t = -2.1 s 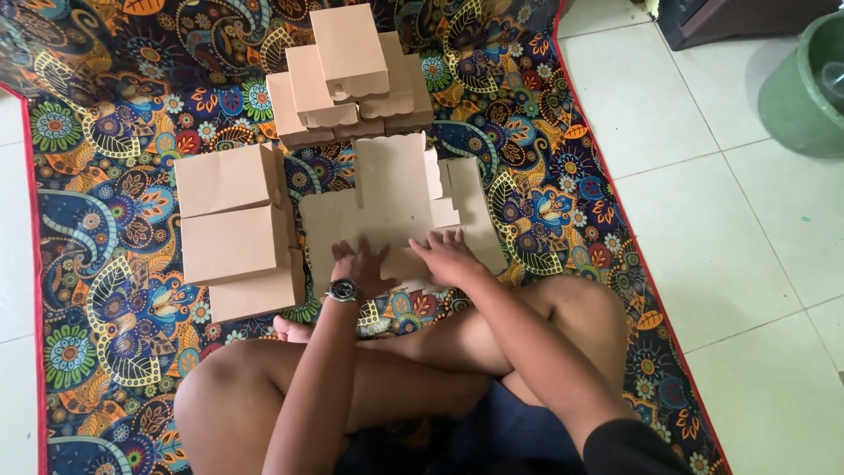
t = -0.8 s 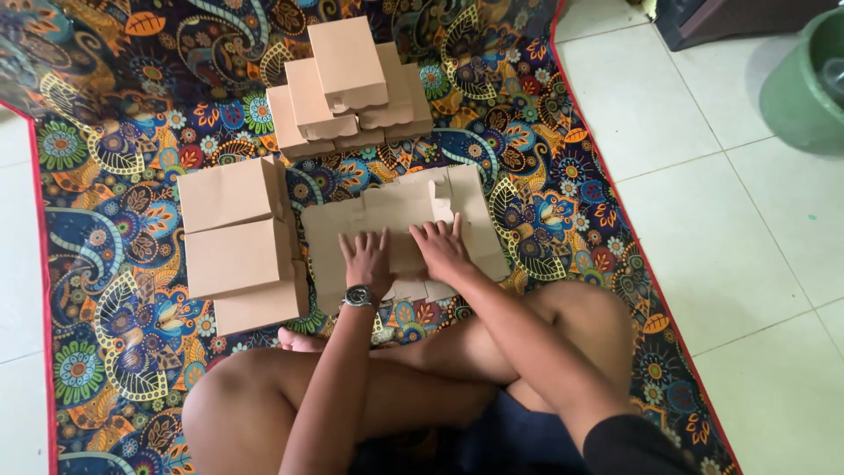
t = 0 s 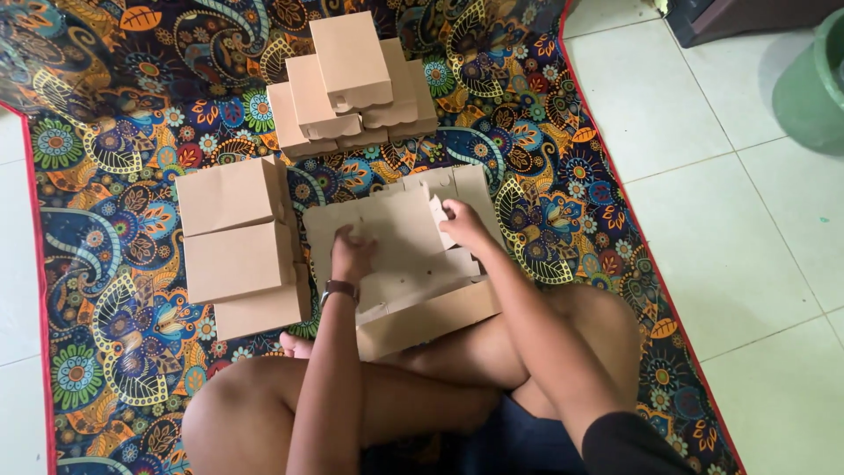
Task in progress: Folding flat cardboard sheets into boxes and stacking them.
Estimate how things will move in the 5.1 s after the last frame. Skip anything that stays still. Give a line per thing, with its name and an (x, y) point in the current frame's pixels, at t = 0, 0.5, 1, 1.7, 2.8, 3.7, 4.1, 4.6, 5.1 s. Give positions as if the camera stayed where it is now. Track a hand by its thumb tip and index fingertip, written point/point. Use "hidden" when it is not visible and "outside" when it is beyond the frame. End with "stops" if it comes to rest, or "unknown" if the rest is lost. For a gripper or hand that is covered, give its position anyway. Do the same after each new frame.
brown foldable cardboard box blank: (407, 268) (412, 272) (415, 280) (421, 281) (418, 269) (419, 265) (406, 265) (412, 270) (404, 240)
left hand: (376, 239)/(349, 227) (359, 225)/(361, 214) (364, 243)/(370, 231) (384, 244)/(393, 226) (394, 259)/(398, 254) (386, 285)/(395, 270) (400, 300)/(401, 281) (408, 303)/(396, 277) (346, 232)/(323, 211)
right hand: (441, 229)/(438, 213) (442, 205)/(436, 191) (435, 222)/(432, 207) (469, 215)/(459, 209) (397, 238)/(403, 227) (479, 181)/(479, 184) (379, 268)/(385, 252) (447, 231)/(456, 233) (463, 192)/(464, 189)

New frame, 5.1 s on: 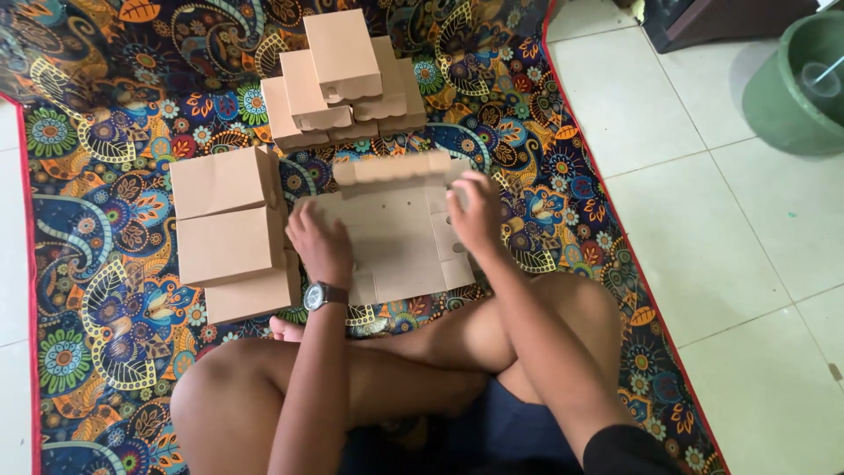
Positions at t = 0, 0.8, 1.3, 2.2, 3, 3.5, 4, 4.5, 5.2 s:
brown foldable cardboard box blank: (396, 231) (397, 213) (404, 211) (403, 206) (389, 206) (383, 204) stops
left hand: (339, 222)/(316, 202) (353, 257)/(348, 251) (383, 262)/(372, 248) (389, 256)/(377, 247) (360, 254)/(349, 243) (421, 248)/(418, 252) (419, 250)/(421, 242) (420, 255)/(419, 245) (423, 259)/(421, 250)
right hand: (453, 184)/(454, 181) (387, 263)/(388, 272) (395, 251)/(393, 253) (385, 255)/(385, 249) (450, 235)/(459, 218) (440, 237)/(441, 234) (421, 242)/(432, 232) (417, 247)/(436, 231) (416, 248)/(439, 229)

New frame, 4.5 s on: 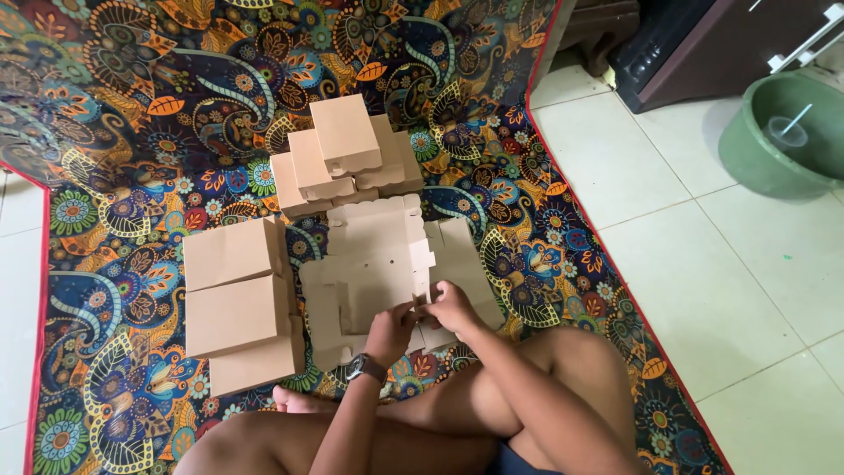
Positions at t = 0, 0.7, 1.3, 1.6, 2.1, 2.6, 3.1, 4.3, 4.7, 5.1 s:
brown foldable cardboard box blank: (378, 269) (377, 272) (375, 273) (376, 273) (392, 277) (431, 275) (414, 281) (398, 278) (384, 280) (377, 284)
left hand: (416, 317)/(415, 307) (420, 321)/(418, 311) (415, 316)/(416, 306) (409, 319)/(421, 304) (392, 305)/(359, 274) (405, 301)/(397, 302) (383, 300)/(382, 303) (362, 302)/(360, 284) (408, 289)/(383, 290) (373, 293)/(366, 271)
right hand: (413, 309)/(432, 292) (412, 310)/(434, 290) (424, 313)/(427, 297) (415, 310)/(428, 288) (445, 312)/(445, 294) (425, 269)/(423, 264) (394, 302)/(393, 296) (415, 272)/(445, 263) (400, 310)/(428, 267) (397, 317)/(410, 302)

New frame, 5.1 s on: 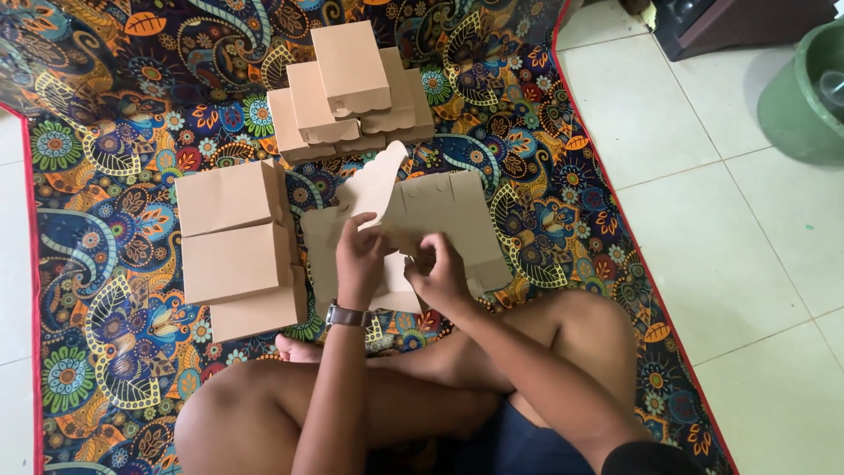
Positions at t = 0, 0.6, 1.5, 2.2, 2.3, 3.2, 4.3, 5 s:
brown foldable cardboard box blank: (385, 231) (379, 230) (384, 233) (392, 236) (392, 236) (400, 241) (419, 244) (419, 244)
left hand: (381, 241)/(374, 217) (400, 245)/(400, 231) (406, 252)/(403, 228) (414, 252)/(407, 224) (415, 254)/(413, 224) (344, 225)/(348, 229) (406, 233)/(400, 235) (415, 237)/(406, 236)
right hand: (406, 266)/(420, 252) (419, 244)/(429, 252) (421, 245)/(431, 251) (415, 240)/(416, 241) (415, 241)/(416, 238) (433, 224)/(462, 198) (414, 239)/(414, 241) (415, 239)/(423, 226)

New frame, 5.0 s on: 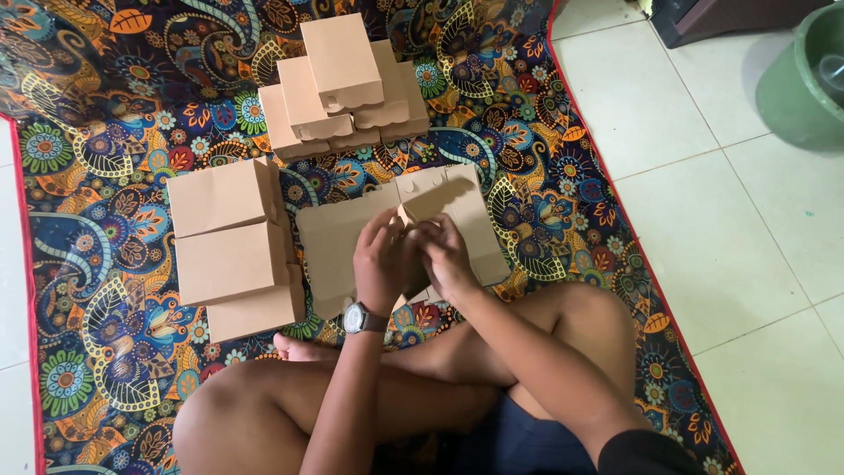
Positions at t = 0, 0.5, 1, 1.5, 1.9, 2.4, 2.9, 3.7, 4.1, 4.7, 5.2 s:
brown foldable cardboard box blank: (417, 237) (426, 241) (394, 243) (396, 238) (397, 241) (391, 242) (389, 239) (390, 235) (415, 242) (408, 240) (409, 248)
left hand: (413, 231)/(404, 230) (412, 235)/(408, 223) (333, 219)/(326, 213) (411, 229)/(397, 233) (397, 239)/(391, 227) (409, 235)/(407, 230) (421, 237)/(414, 226) (400, 229)/(398, 226) (363, 237)/(351, 207) (362, 249)/(369, 235) (365, 267)/(370, 249)
right hand: (413, 232)/(421, 220) (414, 232)/(418, 234) (443, 212)/(479, 198) (414, 235)/(412, 229) (418, 229)/(421, 232) (418, 232)/(419, 232) (429, 229)/(429, 214) (415, 238)/(426, 205) (456, 206)/(452, 192) (471, 223)/(436, 221) (461, 252)/(445, 240)

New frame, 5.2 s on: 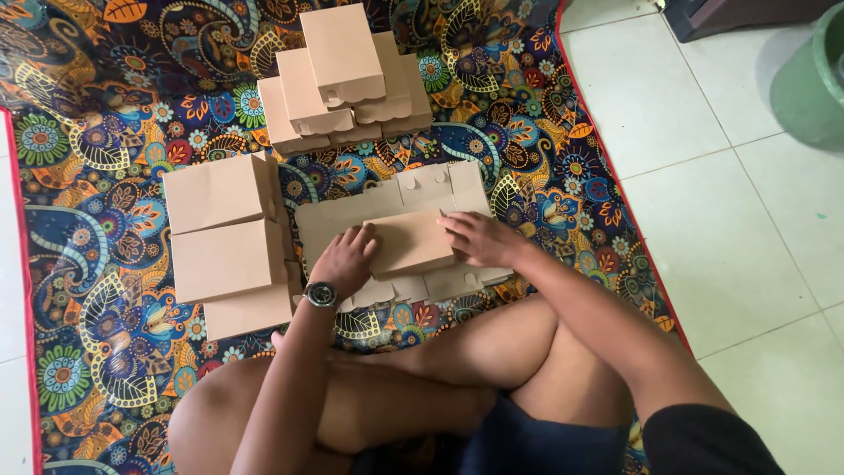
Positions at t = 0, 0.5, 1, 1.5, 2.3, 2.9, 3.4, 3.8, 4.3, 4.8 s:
brown foldable cardboard box blank: (410, 244) (402, 242) (399, 243) (397, 244) (400, 243) (400, 242) (399, 242) (396, 234) (391, 232) (402, 229)
left hand: (366, 263)/(371, 245) (386, 266)/(374, 216) (378, 255)/(367, 209) (379, 254)/(368, 209) (394, 273)/(372, 209) (392, 271)/(372, 202) (409, 277)/(378, 206) (421, 268)/(390, 210) (421, 256)/(387, 208) (366, 246)/(347, 180)
right hand: (463, 249)/(447, 237) (449, 249)/(430, 224) (443, 245)/(433, 213) (436, 245)/(420, 238) (430, 268)/(424, 228) (438, 241)/(426, 226) (435, 246)/(426, 232) (432, 244)/(426, 229) (429, 248)/(421, 232) (427, 259)/(429, 206)

